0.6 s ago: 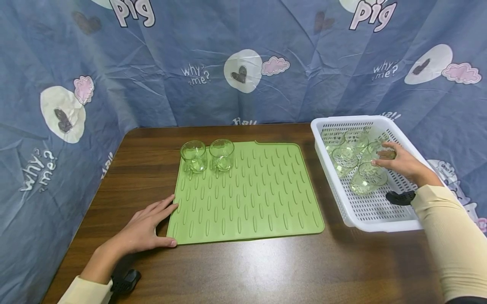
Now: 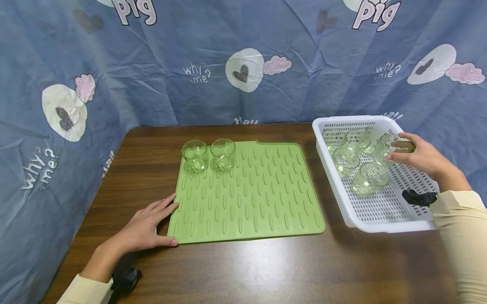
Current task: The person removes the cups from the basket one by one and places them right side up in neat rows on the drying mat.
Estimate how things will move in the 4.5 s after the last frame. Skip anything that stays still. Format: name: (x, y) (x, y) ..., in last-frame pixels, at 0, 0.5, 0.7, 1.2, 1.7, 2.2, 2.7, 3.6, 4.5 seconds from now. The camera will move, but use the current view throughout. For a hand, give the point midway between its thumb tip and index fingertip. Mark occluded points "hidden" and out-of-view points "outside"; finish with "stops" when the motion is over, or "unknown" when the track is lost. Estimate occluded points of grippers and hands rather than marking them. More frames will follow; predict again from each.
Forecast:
clear green glass cup: (388, 148) (400, 140) (400, 135) (385, 126) (351, 115) (306, 116) (272, 131) (249, 148) (249, 152)
right hand: (383, 144) (394, 132) (393, 127) (377, 117) (339, 108) (296, 112) (262, 126) (241, 143) (242, 148)

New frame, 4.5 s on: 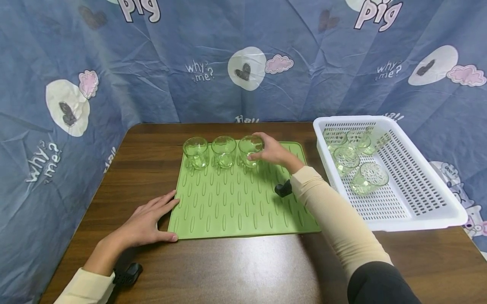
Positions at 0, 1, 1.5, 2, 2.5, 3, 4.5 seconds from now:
right hand: (243, 146) (243, 145) (249, 140) (289, 138) (317, 135) (346, 141) (372, 168)

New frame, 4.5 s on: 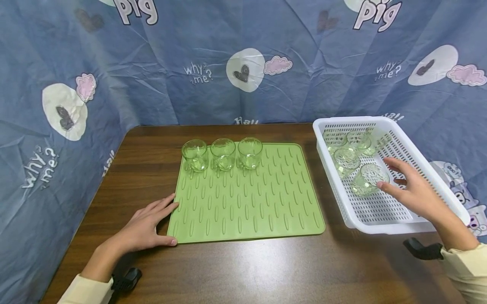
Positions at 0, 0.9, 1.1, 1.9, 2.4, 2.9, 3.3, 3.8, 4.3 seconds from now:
clear green glass cup: (370, 180) (370, 180) (370, 180) (369, 180) (369, 181) (375, 176) (378, 181) (386, 178) (371, 166)
right hand: (372, 169) (369, 168) (366, 170) (359, 176) (359, 175) (362, 172) (364, 174) (371, 174) (357, 163)

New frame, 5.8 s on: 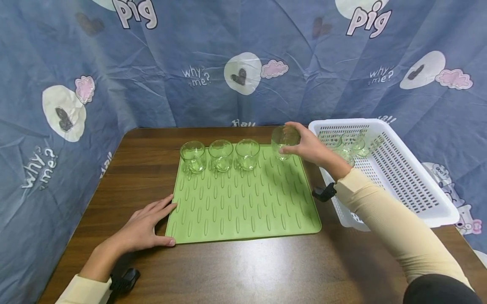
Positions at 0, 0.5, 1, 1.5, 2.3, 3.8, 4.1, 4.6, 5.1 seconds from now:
clear green glass cup: (285, 142) (275, 147) (273, 150) stops
right hand: (275, 137) (266, 141) (264, 145) (265, 146) (265, 147) (278, 121) (301, 110) (321, 113) (336, 130)

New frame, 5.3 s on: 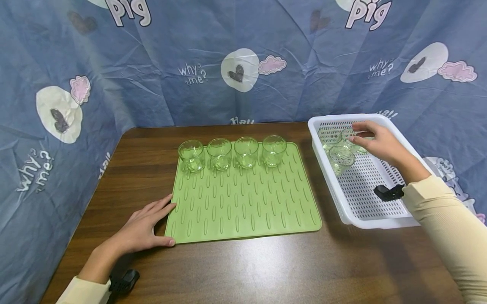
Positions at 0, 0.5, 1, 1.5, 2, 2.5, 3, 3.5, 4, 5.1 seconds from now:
clear green glass cup: (342, 159) (342, 159) (342, 159) (342, 159) (341, 158) (340, 158) (340, 157) (341, 157) (353, 145) (349, 124)
right hand: (341, 132) (343, 140) (342, 143) (335, 153) (331, 156) (329, 156) (328, 155) (329, 155) (344, 140) (336, 117)

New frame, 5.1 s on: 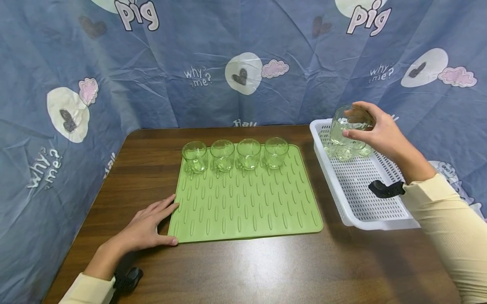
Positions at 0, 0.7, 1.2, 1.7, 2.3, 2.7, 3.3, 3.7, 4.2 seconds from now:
clear green glass cup: (350, 126) (273, 140) (232, 158) (198, 182) (190, 200) (188, 206) stops
right hand: (338, 119) (263, 137) (222, 157) (188, 179) (179, 194) (177, 202) (179, 201) (180, 200) (210, 163)

